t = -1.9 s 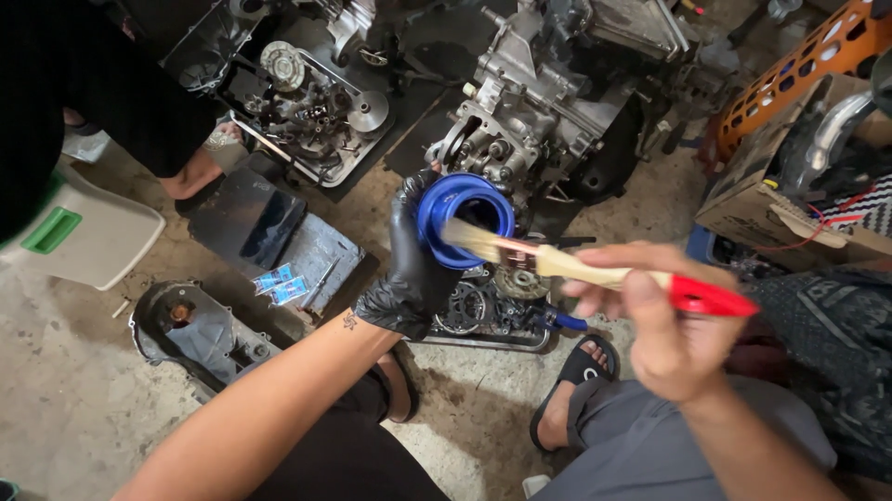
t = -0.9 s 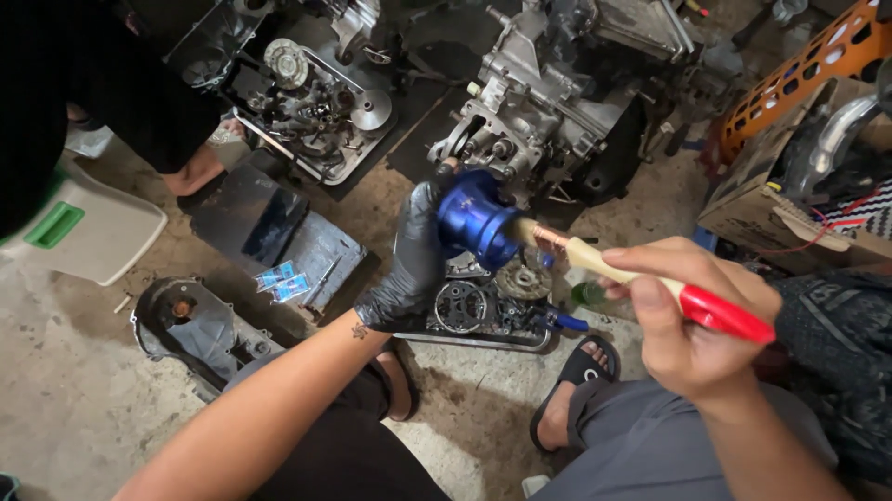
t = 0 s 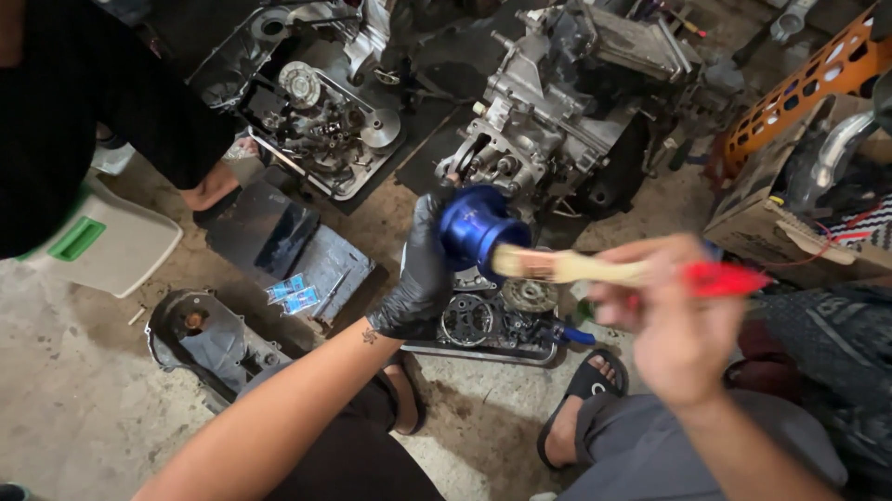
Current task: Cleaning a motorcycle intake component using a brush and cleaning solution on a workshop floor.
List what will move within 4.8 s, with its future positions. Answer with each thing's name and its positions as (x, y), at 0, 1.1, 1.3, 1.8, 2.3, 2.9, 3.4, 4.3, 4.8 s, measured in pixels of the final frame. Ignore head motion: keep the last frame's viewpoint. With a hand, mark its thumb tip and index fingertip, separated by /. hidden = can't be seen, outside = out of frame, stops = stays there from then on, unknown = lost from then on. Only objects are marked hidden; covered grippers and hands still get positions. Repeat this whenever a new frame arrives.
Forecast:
paintbrush with red-tipped wooden handle: (613, 271) (587, 272) (595, 267) (616, 289) (599, 309) (663, 292) (639, 289) (631, 332) (636, 322)
blue anodized intake funnel: (482, 231) (467, 230) (468, 233) (477, 238) (475, 224) (473, 228) (494, 244) (456, 339) (446, 333)
left hand: (426, 198)/(458, 190) (421, 191)/(462, 186) (419, 196)/(449, 173) (439, 189)/(484, 192) (437, 178)/(473, 180) (445, 181)/(491, 189) (489, 207)/(492, 197) (465, 323)/(467, 308) (428, 317)/(426, 320)
right hand: (652, 267)/(627, 261) (623, 278)/(594, 255) (641, 274)/(610, 255) (674, 275)/(624, 278) (598, 323)/(598, 302) (731, 287)/(686, 286) (699, 261)/(656, 273) (615, 323)/(651, 339) (632, 318)/(648, 341)

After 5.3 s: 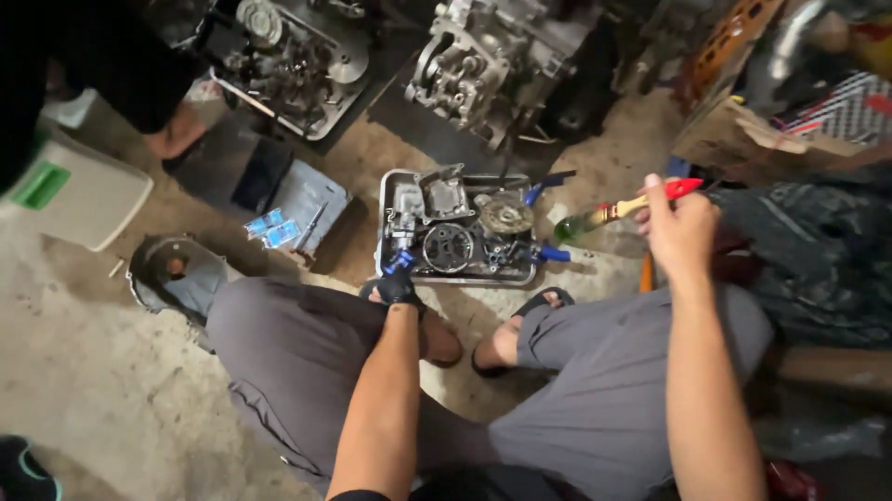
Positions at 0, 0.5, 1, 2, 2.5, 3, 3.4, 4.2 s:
paintbrush with red-tipped wooden handle: (631, 205) (637, 217) (613, 209) (643, 192) (644, 216) (638, 220) stops
blue anodized intake funnel: (400, 262) (415, 213) (425, 193) stops
left hand: (393, 265)/(386, 265) (400, 212)/(401, 210) (429, 188)/(426, 182) (428, 240)/(415, 227) (447, 273)/(448, 276) (417, 253)/(408, 241) (414, 256)/(409, 238) (469, 271)/(470, 255)
right hand: (650, 183)/(638, 203) (649, 203)/(640, 219) (615, 203)/(615, 208) (659, 178)/(649, 196) (667, 197)/(650, 211) (657, 201)/(644, 215) (647, 205)/(637, 219) (643, 202)/(632, 214)

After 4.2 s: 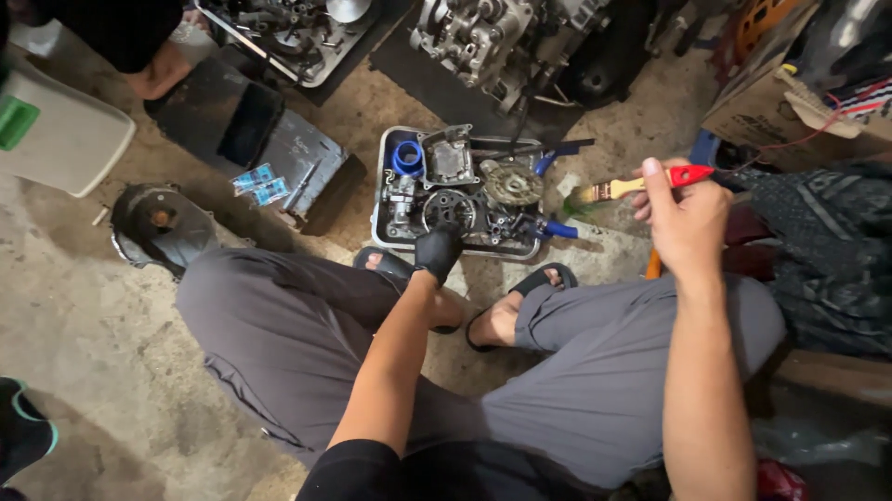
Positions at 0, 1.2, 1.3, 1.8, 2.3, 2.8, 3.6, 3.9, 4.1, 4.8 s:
paintbrush with red-tipped wooden handle: (638, 185) (630, 190) (630, 190) (628, 189) (630, 189) (627, 189) (630, 179) (622, 173) stops
black intake manifold: (505, 223) (505, 223) (505, 223) (505, 223) (505, 223) (505, 223) (505, 223) (502, 215) (504, 214) (479, 180)
left hand: (456, 242)/(457, 224) (447, 235)/(448, 241) (452, 236)/(452, 242) (445, 235)/(446, 242) (426, 226)/(424, 227) (402, 231)/(403, 232) (497, 227)/(488, 219) (498, 224)/(491, 222) (503, 227)/(498, 227) (494, 196)/(485, 187)
right hand: (653, 166)/(639, 180) (642, 171)/(629, 185) (642, 171)/(629, 185) (640, 171)/(627, 184) (641, 171)/(630, 185) (640, 170)/(628, 183) (640, 165)/(627, 177) (631, 157)/(621, 175) (622, 153)/(613, 173) (633, 151)/(621, 164)

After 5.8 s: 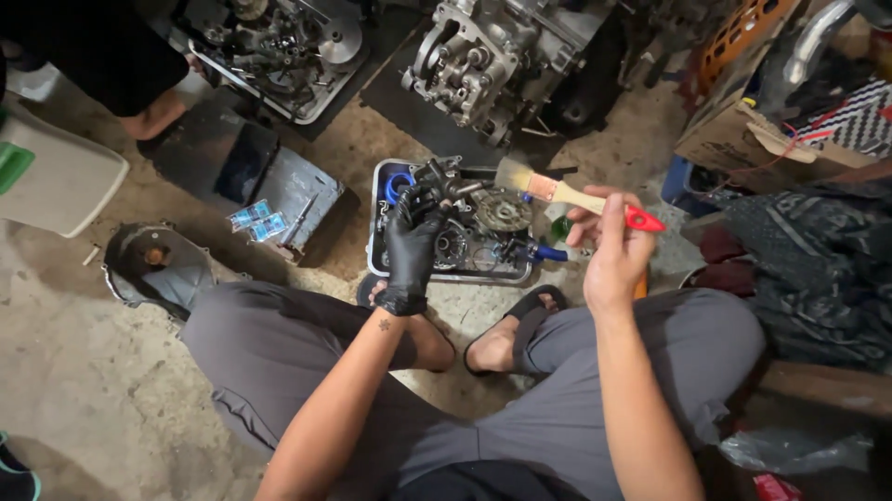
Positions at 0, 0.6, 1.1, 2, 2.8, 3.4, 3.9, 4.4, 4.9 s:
paintbrush with red-tipped wooden handle: (577, 198) (548, 214) (552, 224) (523, 263) (529, 253) (540, 241) (533, 244) (578, 237) (561, 225)
black intake manifold: (436, 186) (446, 189) (447, 194) (440, 211) (453, 229) (461, 229) (451, 223) (456, 215) (457, 209)
left hand: (450, 201)/(431, 184) (465, 210)/(446, 186) (465, 209)/(447, 186) (467, 218)/(447, 197) (476, 241)/(469, 212) (476, 242)/(477, 214) (478, 240)/(470, 216) (477, 231)/(460, 204) (481, 222)/(452, 183)
right hand: (618, 196)/(591, 190) (572, 218)/(551, 213) (573, 221)/(551, 223) (531, 246)/(519, 255) (544, 239)/(524, 245) (556, 234)/(535, 239) (551, 237)/(530, 243) (611, 228)/(582, 229) (597, 225)/(569, 218)

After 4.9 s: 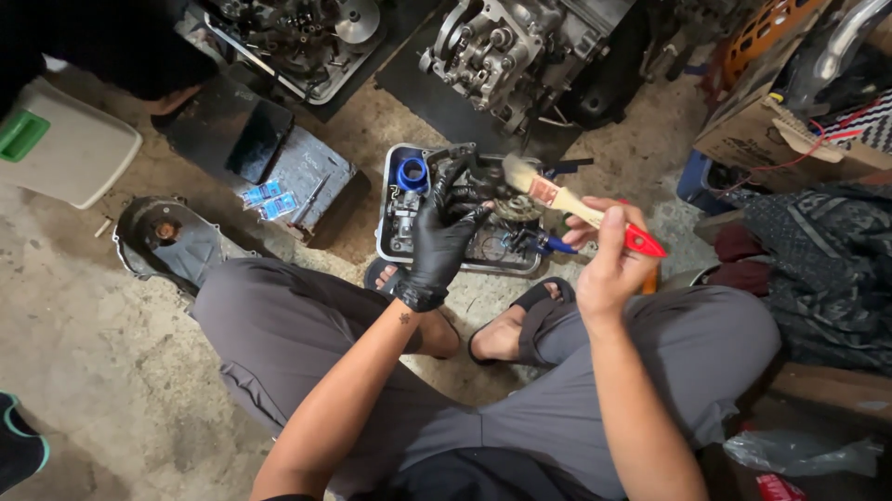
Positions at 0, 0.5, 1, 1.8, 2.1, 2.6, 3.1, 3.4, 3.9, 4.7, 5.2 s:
paintbrush with red-tipped wooden handle: (580, 209) (578, 208) (580, 230) (580, 241) (631, 206) (624, 200) (601, 228) (618, 242) (622, 240) (623, 236) (637, 241)
black intake manifold: (477, 184) (478, 188) (478, 187) (476, 187) (482, 191) (481, 193) (494, 206) (499, 200) (500, 205) (513, 222) (511, 216)
left hand: (495, 204)/(466, 163) (495, 207)/(486, 180) (494, 204)/(478, 172) (491, 206)/(471, 168) (496, 213)/(478, 173) (489, 210)/(476, 175) (495, 221)/(493, 193) (488, 217)/(495, 192) (494, 221)/(497, 197) (499, 227)/(515, 221) (496, 227)/(506, 208)
right hand: (618, 209)/(589, 202) (612, 207)/(583, 204) (608, 221)/(579, 219) (606, 223)/(574, 234) (668, 200)/(640, 200) (644, 203)/(625, 198) (634, 214)/(609, 223) (657, 209)/(621, 224) (660, 206)/(628, 223) (652, 209)/(621, 226) (665, 209)/(628, 228)

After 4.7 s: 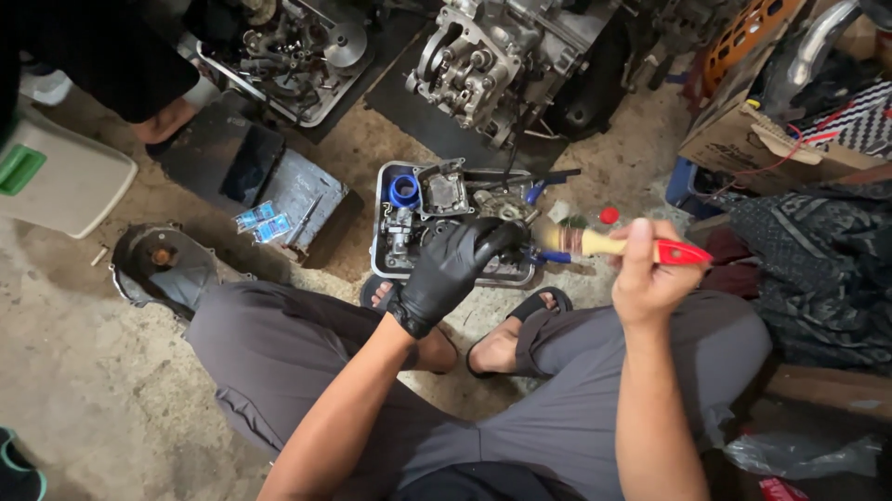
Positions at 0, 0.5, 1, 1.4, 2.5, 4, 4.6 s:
paintbrush with red-tipped wooden handle: (608, 245) (622, 249) (610, 252) (595, 239) (594, 243) (581, 254) (548, 261)
black intake manifold: (502, 235) (500, 229) (482, 218) (477, 217) (473, 216) (475, 235) (490, 254)
left hand: (489, 240)/(504, 234) (486, 240)/(495, 221) (483, 238)/(469, 203) (484, 233)/(469, 194) (472, 222)/(473, 213) (474, 220)/(476, 220) (473, 223)/(488, 230)
right hand: (634, 219)/(606, 236) (646, 218)/(613, 237) (642, 224)/(605, 237) (630, 221)/(598, 234) (627, 220)/(593, 237) (602, 239)/(576, 250) (558, 266)/(547, 266)

